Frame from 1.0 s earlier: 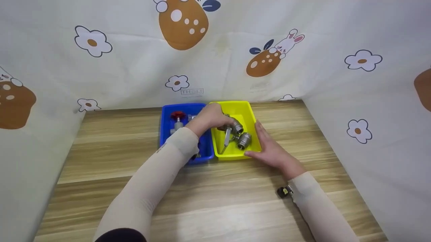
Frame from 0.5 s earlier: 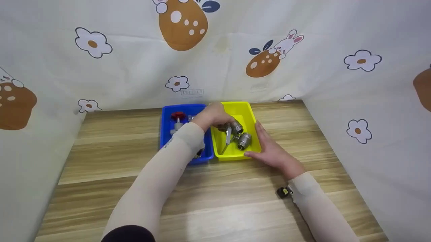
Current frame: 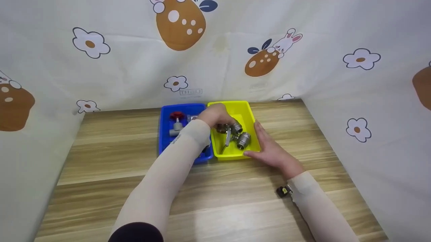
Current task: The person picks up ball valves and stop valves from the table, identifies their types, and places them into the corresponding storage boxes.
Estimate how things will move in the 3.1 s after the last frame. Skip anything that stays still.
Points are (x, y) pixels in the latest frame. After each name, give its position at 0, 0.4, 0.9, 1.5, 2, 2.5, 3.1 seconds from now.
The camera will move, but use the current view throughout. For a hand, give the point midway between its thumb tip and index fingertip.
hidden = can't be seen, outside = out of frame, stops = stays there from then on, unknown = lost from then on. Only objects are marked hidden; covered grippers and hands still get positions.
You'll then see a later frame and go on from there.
left hand: (229, 127) (229, 128) (227, 128) (225, 130) (226, 127) (227, 126) (200, 122)

